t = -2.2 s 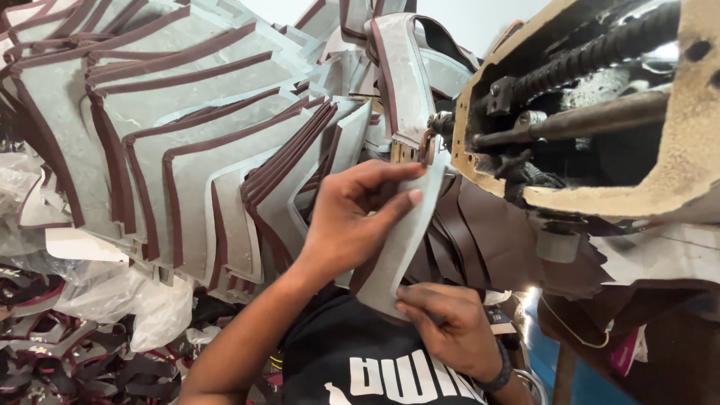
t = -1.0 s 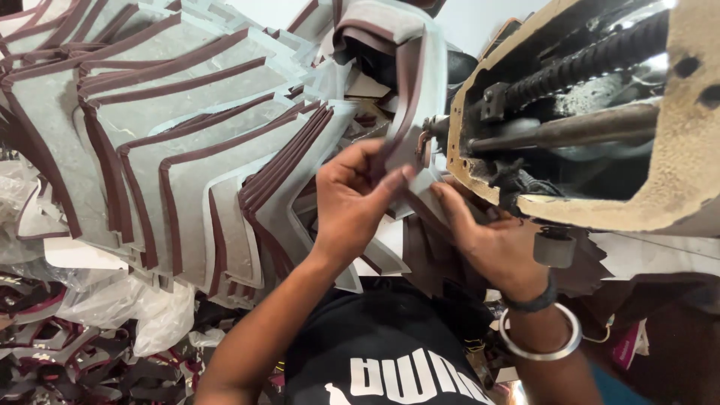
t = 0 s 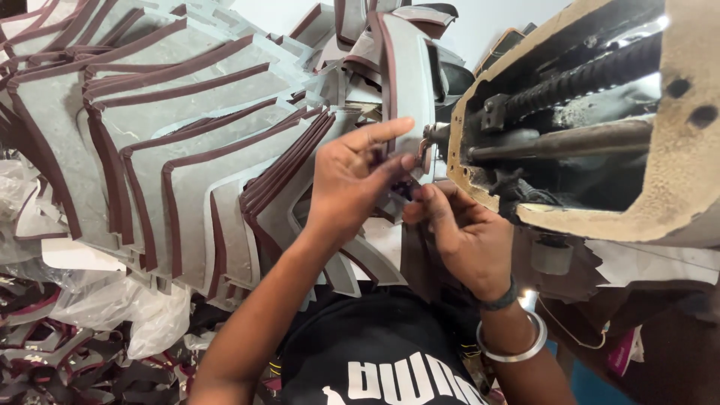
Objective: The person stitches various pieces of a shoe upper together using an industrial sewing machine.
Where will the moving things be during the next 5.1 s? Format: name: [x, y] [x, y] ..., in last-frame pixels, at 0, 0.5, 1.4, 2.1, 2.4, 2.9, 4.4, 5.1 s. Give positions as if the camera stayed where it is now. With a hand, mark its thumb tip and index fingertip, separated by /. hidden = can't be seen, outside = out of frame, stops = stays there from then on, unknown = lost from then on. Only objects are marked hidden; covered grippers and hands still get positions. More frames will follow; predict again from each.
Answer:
grey shoe panel with maroon trim: [405, 73] [385, 82] [385, 82] [385, 82] [385, 82] [385, 82] hidden hidden
grey shoe panel with maroon trim: hidden [354, 193] [402, 211] [395, 265] [397, 260] [400, 222] [409, 110] [402, 99]
left hand: [409, 160]/[410, 125] [347, 223]/[317, 221] [387, 239]/[399, 226] [402, 237]/[403, 209] [411, 213]/[415, 191] [409, 173]/[403, 135] [405, 194]/[413, 157] [384, 230]/[379, 212]
right hand: [428, 193]/[417, 196] [486, 224]/[521, 222] [422, 253]/[420, 246] [400, 316]/[403, 306] [396, 328]/[398, 314] [415, 280]/[415, 264] [418, 212]/[407, 214] [487, 215]/[520, 222]

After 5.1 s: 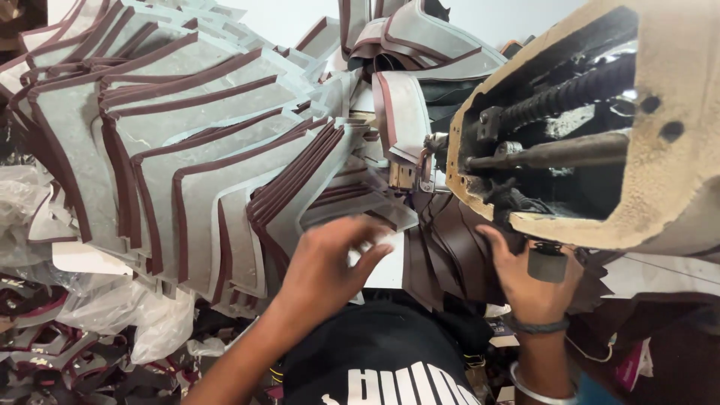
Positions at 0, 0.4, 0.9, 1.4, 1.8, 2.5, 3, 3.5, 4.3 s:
grey shoe panel with maroon trim: hidden [282, 198] [272, 197] [393, 252] [400, 269] [401, 283] [415, 233] [426, 150] [416, 141]
dark brown leather piece: hidden hidden [421, 242] [417, 267] [381, 269] [363, 291] [381, 251] [397, 176] [392, 138]
left hand: [386, 242]/[381, 224] [290, 227]/[273, 194] [283, 196]/[269, 170] [378, 249]/[378, 238] [391, 238]/[395, 227] [406, 212]/[413, 194] [409, 175]/[403, 140] [414, 214]/[411, 195] [403, 222]/[410, 181]
right hand: [489, 227]/[523, 235] [513, 240]/[531, 249] [437, 265]/[437, 259] [417, 264]/[412, 250] [410, 312]/[410, 301] [399, 337]/[398, 322] [427, 286]/[424, 269] [448, 224]/[449, 207] [417, 245]/[409, 242]

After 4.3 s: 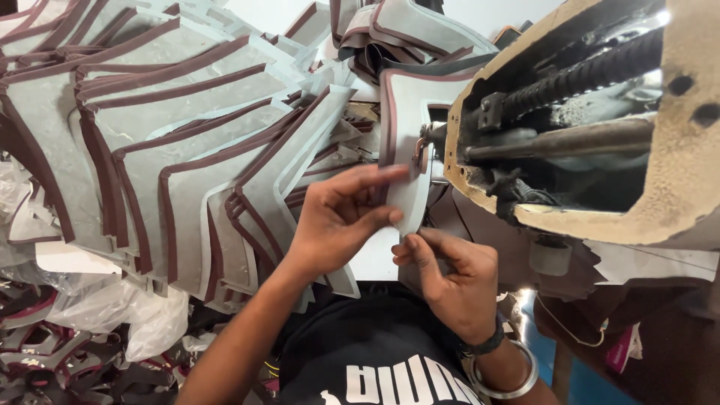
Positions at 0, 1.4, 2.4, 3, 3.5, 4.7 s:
grey shoe panel with maroon trim: [405, 129] [391, 79] [391, 79] [391, 79] hidden hidden
grey shoe panel with maroon trim: hidden [384, 215] [383, 267] [401, 197] [418, 131] [402, 80]
left hand: [398, 215]/[404, 173] [359, 246]/[365, 233] [398, 205]/[402, 186] [398, 207]/[399, 180] [402, 185]/[396, 157] [401, 138]/[399, 97]
right hand: [413, 238]/[405, 236] [414, 248]/[410, 235] [395, 330]/[391, 316] [422, 260]/[418, 242] [439, 212]/[438, 197] [469, 225]/[497, 224]

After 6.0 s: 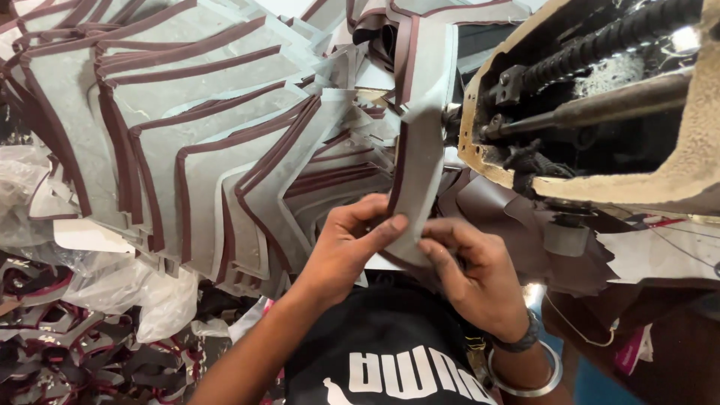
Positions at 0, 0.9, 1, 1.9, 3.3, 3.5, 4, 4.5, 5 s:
grey shoe panel with maroon trim: [414, 191] [403, 235] [404, 227] [428, 126] [419, 48] [413, 68] stops
grey shoe panel with maroon trim: hidden hidden hidden hidden hidden hidden [267, 191] [392, 217] [434, 252]
dark brown leather piece: hidden hidden hidden hidden hidden [515, 226] [426, 223] [413, 203] [418, 210]
left hand: [398, 224]/[409, 213] [418, 188]/[419, 163] [417, 178]/[419, 153] [418, 185]/[417, 167] [421, 109]/[409, 60] [363, 171]/[351, 128] [268, 189]/[256, 174] [382, 227]/[385, 210] [420, 250]/[421, 228]
right hand: [430, 241]/[423, 229] [404, 304]/[405, 292] [405, 298]/[406, 285] [455, 199]/[454, 178] [492, 221]/[530, 215] [511, 231]/[533, 230] [435, 247]/[443, 239] [423, 237]/[421, 227] [425, 277]/[419, 261]

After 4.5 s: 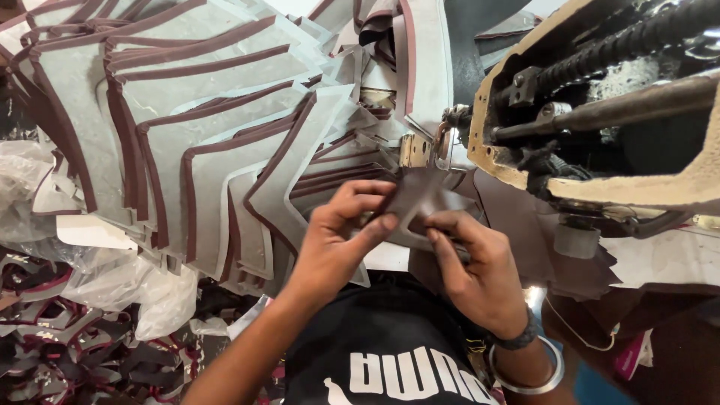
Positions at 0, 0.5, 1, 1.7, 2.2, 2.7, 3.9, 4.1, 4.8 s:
grey shoe panel with maroon trim: [403, 214] [447, 250] [410, 229] [407, 219] [411, 234] [409, 248] [448, 107] [438, 137] [461, 50]
dark brown leather piece: [425, 200] [430, 208] [387, 245] [387, 225] [386, 251] [374, 276] [418, 139] [412, 125] [427, 55]
left hand: [394, 223]/[396, 207] [432, 247]/[433, 225] [404, 213]/[402, 201] [404, 253]/[406, 241] [408, 222]/[412, 198] [430, 194]/[432, 173] [430, 152]/[424, 118] [419, 173]/[415, 136] [442, 138]/[446, 98]
right hand: [434, 235]/[432, 224] [435, 275]/[429, 259] [440, 284]/[429, 265] [440, 278]/[434, 266] [416, 283]/[418, 275] [410, 316]/[409, 302] [462, 201]/[463, 176] [435, 210]/[447, 205] [487, 197]/[494, 188]

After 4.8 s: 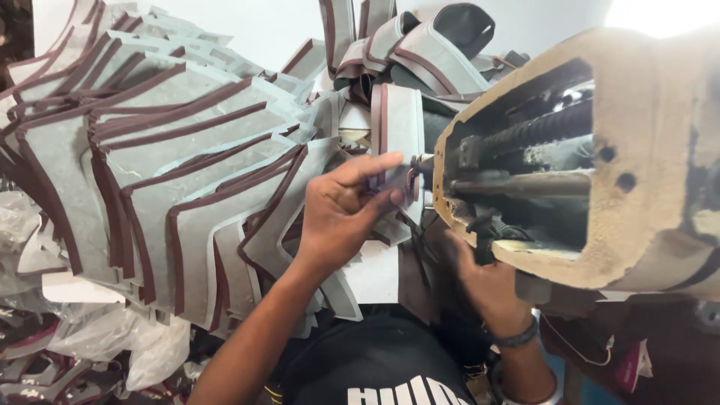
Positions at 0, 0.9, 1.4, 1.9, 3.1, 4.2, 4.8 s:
grey shoe panel with maroon trim: [399, 129] [381, 154] [381, 154] [381, 154] [381, 154] hidden hidden
grey shoe panel with maroon trim: hidden [303, 244] [369, 254] [392, 288] [392, 234] [392, 183] [377, 132]
dark brown leather piece: hidden [403, 275] [386, 283] [377, 304] [373, 236] [369, 184] [351, 132]
left hand: [400, 197]/[400, 159] [297, 251]/[282, 239] [353, 276]/[361, 271] [380, 279]/[389, 265] [387, 249]/[388, 224] [383, 257]/[387, 225] [380, 177]/[373, 137]
right hand: [456, 239]/[461, 230] [413, 288]/[417, 281] [397, 291]/[394, 280] [405, 341]/[403, 326] [413, 292]/[411, 274] [402, 275]/[396, 269] [432, 238]/[427, 235]

